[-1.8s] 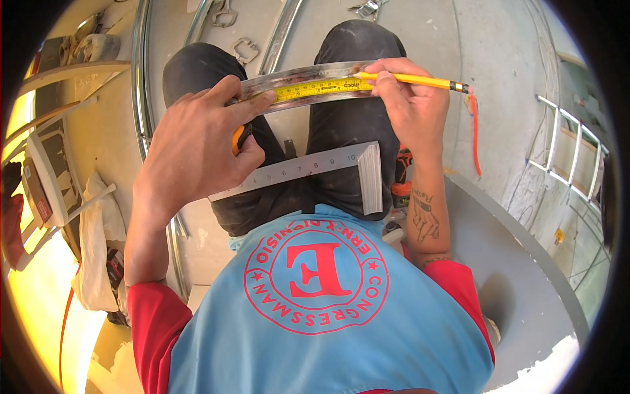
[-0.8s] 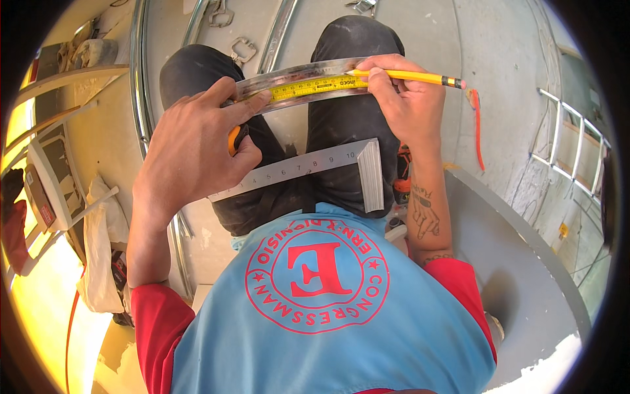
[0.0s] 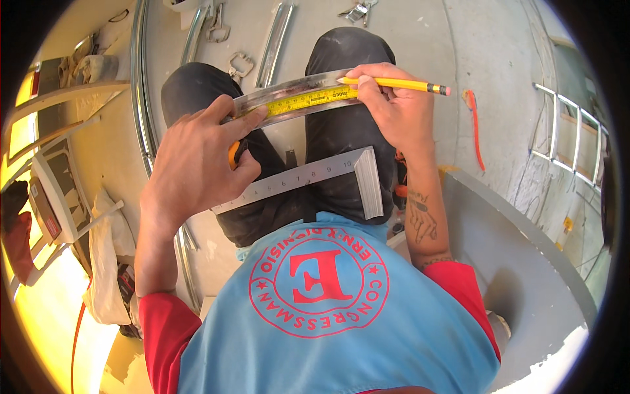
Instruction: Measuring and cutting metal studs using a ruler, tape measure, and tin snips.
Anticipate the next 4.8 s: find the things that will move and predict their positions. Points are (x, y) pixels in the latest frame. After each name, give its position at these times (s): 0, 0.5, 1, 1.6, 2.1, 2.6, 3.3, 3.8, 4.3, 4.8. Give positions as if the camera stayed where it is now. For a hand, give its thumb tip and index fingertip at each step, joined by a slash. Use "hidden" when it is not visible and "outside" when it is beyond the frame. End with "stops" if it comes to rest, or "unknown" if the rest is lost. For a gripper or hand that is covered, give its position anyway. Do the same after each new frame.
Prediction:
yellow pencil: (396, 84) (411, 73) (335, 100) (353, 92) (355, 90) (348, 86) (339, 93) (339, 94) (336, 92) (467, 93)
orange and black tape measure: (235, 154) (235, 153) (230, 151) (176, 177) (180, 176) (179, 179) (178, 177) (177, 178) (176, 177) (169, 200)
short metal stud piece: (307, 95) (308, 94) (304, 95) (298, 98) (294, 100) (295, 100) (296, 101) (295, 101) (294, 101) (286, 104)
left hand: (240, 151)/(256, 112) (236, 152)/(263, 107) (233, 154)/(262, 112) (174, 191)/(194, 140) (176, 186)/(197, 138) (175, 188)/(197, 140) (175, 189)/(195, 141) (174, 188)/(195, 142) (173, 187)/(194, 142) (172, 204)/(192, 151)
right hand: (359, 77)/(351, 76) (380, 63)/(365, 53) (319, 109)/(308, 70) (337, 107)/(323, 66) (316, 89)/(305, 69) (311, 89)/(302, 86) (301, 94)/(294, 91) (301, 93)/(294, 91) (297, 92)/(292, 91) (467, 86)/(436, 44)

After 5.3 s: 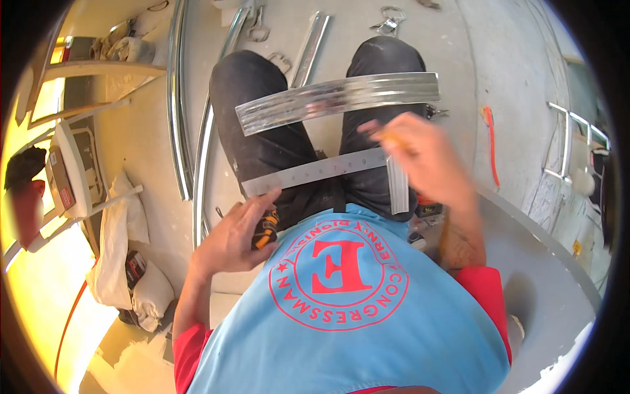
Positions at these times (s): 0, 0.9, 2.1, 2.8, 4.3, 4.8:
yellow pencil: (396, 141) (390, 91) (366, 102) (378, 117) (362, 142) (358, 137)
orange and black tape measure: (264, 230) (277, 226) stops
steel try square ruler: (333, 167) (284, 66) (307, 70) (311, 71) stops
left hand: (268, 245)/(277, 188) (318, 150)/(312, 90) (307, 143)/(326, 101) stops
right hand: (391, 147)/(384, 135) (358, 104)/(363, 75) (367, 108)/(359, 71) (353, 100)/(351, 84) (344, 115)/(338, 98) (342, 121)/(338, 99)

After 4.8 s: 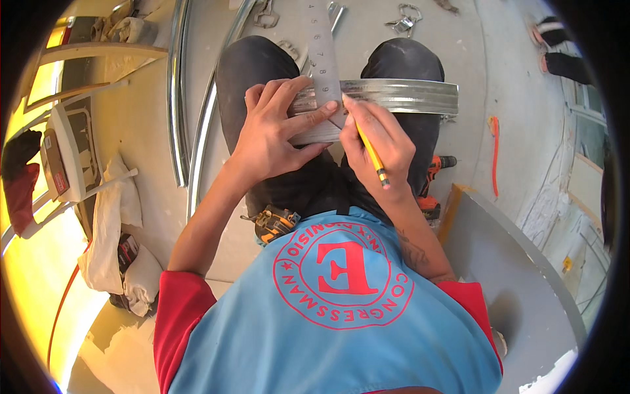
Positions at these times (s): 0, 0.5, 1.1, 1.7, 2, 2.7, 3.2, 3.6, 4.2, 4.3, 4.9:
yellow pencil: (366, 143) (480, 107) (467, 85) (460, 96) (459, 98) (460, 96) (484, 116) (454, 111) (444, 121) (443, 120) (434, 122)
steel try square ruler: (324, 67) (319, 55) (378, 56) (389, 54) stops
short metal stud piece: (358, 96) (362, 89) (367, 83) (356, 92) stops
left hand: (311, 142)/(336, 105) (327, 137)/(345, 100) (380, 117)/(394, 85) (388, 131)/(411, 96) (387, 131)/(408, 98) stops
right hand: (351, 123)/(350, 101) (455, 100)/(461, 82) (440, 92)/(444, 61) (431, 103)/(438, 70) (431, 102)/(438, 69) (432, 103)/(438, 70) (488, 107)/(466, 92) (447, 98)/(445, 83) (432, 103)/(433, 92) (431, 102)/(431, 91) (425, 105)/(428, 90)

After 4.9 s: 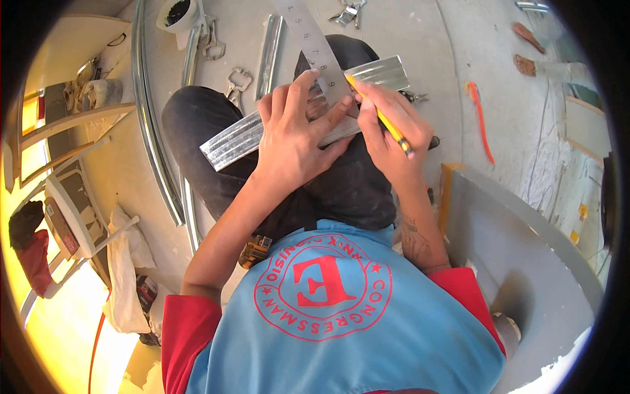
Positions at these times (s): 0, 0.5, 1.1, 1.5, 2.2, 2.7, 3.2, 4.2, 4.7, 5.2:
yellow pencil: (381, 116) (385, 133) (441, 157) (383, 122) (409, 131) (408, 126) (404, 125) hidden hidden hidden
steel try square ruler: (317, 57) (313, 57) (315, 54) (311, 54) (385, 68) (380, 57) (376, 63) (294, 182) stops
short metal stud piece: (303, 104) (300, 104) (303, 101) (303, 108) outside (279, 50) stops
left hand: (338, 138)/(352, 101) (337, 137)/(350, 101) (338, 137)/(350, 99) (296, 138)/(293, 78) (290, 15)/(263, 15) (287, 52)/(267, 49) (330, 9)/(322, 16) unknown
right hand: (367, 101)/(363, 84) (367, 112)/(363, 94) (424, 130)/(421, 134) (351, 119)/(359, 135) (380, 120)/(382, 140) (389, 115)/(387, 136) (386, 116)/(379, 132) unknown

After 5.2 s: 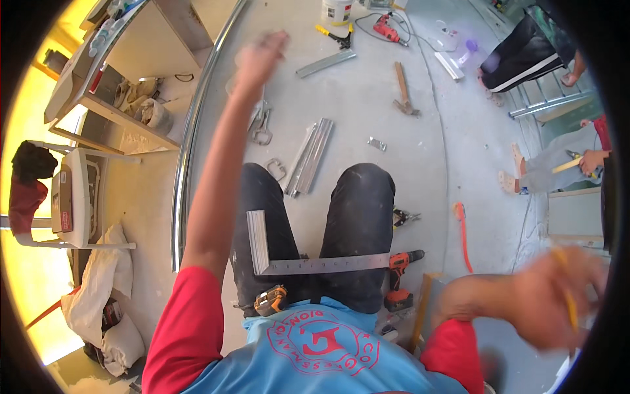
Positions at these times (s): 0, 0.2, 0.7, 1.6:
yellow pencil: (569, 291) (362, 238) (346, 253) (347, 247)
short metal stud piece: (300, 158) (300, 158) (294, 147) (306, 138)
left hand: (282, 40)/(284, 34) (293, 132)/(278, 137) (293, 162)/(286, 158) (302, 154)/(290, 149)

